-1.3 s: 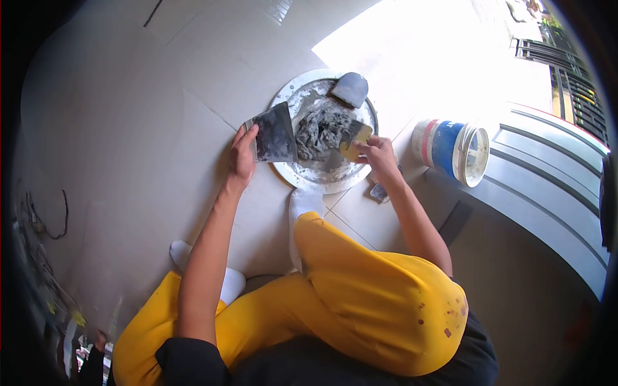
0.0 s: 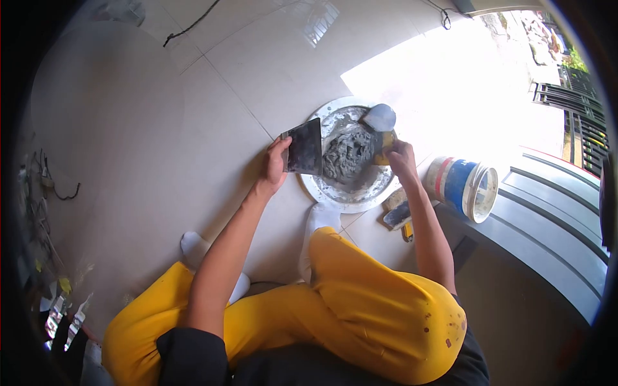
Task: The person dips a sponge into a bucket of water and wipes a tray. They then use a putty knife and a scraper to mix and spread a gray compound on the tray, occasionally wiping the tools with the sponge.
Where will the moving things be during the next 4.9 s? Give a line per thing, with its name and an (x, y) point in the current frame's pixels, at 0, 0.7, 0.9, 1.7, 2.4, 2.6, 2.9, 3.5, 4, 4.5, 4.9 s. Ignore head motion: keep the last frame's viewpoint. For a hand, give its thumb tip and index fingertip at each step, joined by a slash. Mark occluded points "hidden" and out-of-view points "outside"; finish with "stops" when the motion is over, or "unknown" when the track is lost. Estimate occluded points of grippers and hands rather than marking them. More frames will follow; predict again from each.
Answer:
dark metal scraper: (304, 148) (297, 143) (295, 143) (297, 144) (301, 146) (302, 147) (301, 147) (302, 148) (302, 147) (345, 170) (340, 156)
yellow plastic putty knife: (383, 148) (327, 133) (337, 169) (376, 169) (355, 170) (352, 157) (363, 206) (350, 153) (347, 162) (376, 178) (383, 175)
left hand: (288, 135)/(298, 132) (280, 132)/(296, 128) (280, 131)/(299, 127) (282, 133)/(299, 128) (285, 135)/(296, 131) (285, 135)/(296, 131) (284, 134)/(295, 131) (287, 139)/(296, 135) (285, 134)/(296, 130) (330, 158)/(334, 155) (320, 142)/(322, 133)
right hand: (387, 148)/(386, 146) (339, 132)/(327, 129) (355, 179)/(353, 177) (375, 166)/(371, 161) (366, 164)/(349, 160) (370, 168)/(357, 161) (367, 199)/(368, 196) (366, 163)/(356, 156) (363, 166)/(346, 161) (386, 190)/(385, 177) (391, 187)/(387, 172)

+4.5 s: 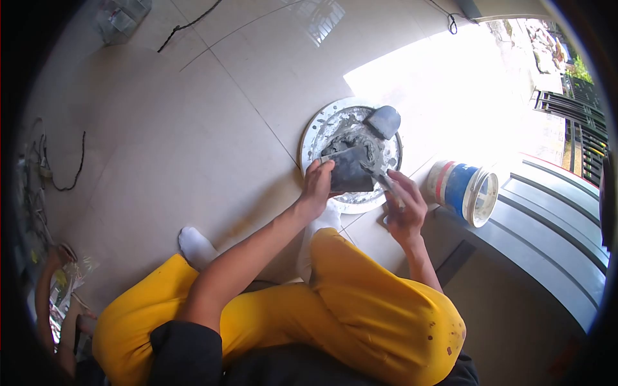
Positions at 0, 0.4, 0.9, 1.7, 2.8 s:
dark metal scraper: (349, 170) (345, 156) (360, 176) (311, 140) (370, 97)
yellow plastic putty knife: (380, 179) (386, 176) (383, 178) (365, 205) (432, 204)
round white tray with gray compound: (351, 154) (351, 154) (351, 154) (351, 155) (417, 132)
left hand: (334, 157)/(338, 154) (326, 141)/(327, 132) (344, 167)/(353, 158) (307, 137)/(300, 129) (369, 97)/(363, 85)
right hand: (389, 192)/(389, 178) (394, 189)/(390, 174) (388, 174)/(383, 168) (366, 207)/(366, 207) (432, 211)/(430, 201)

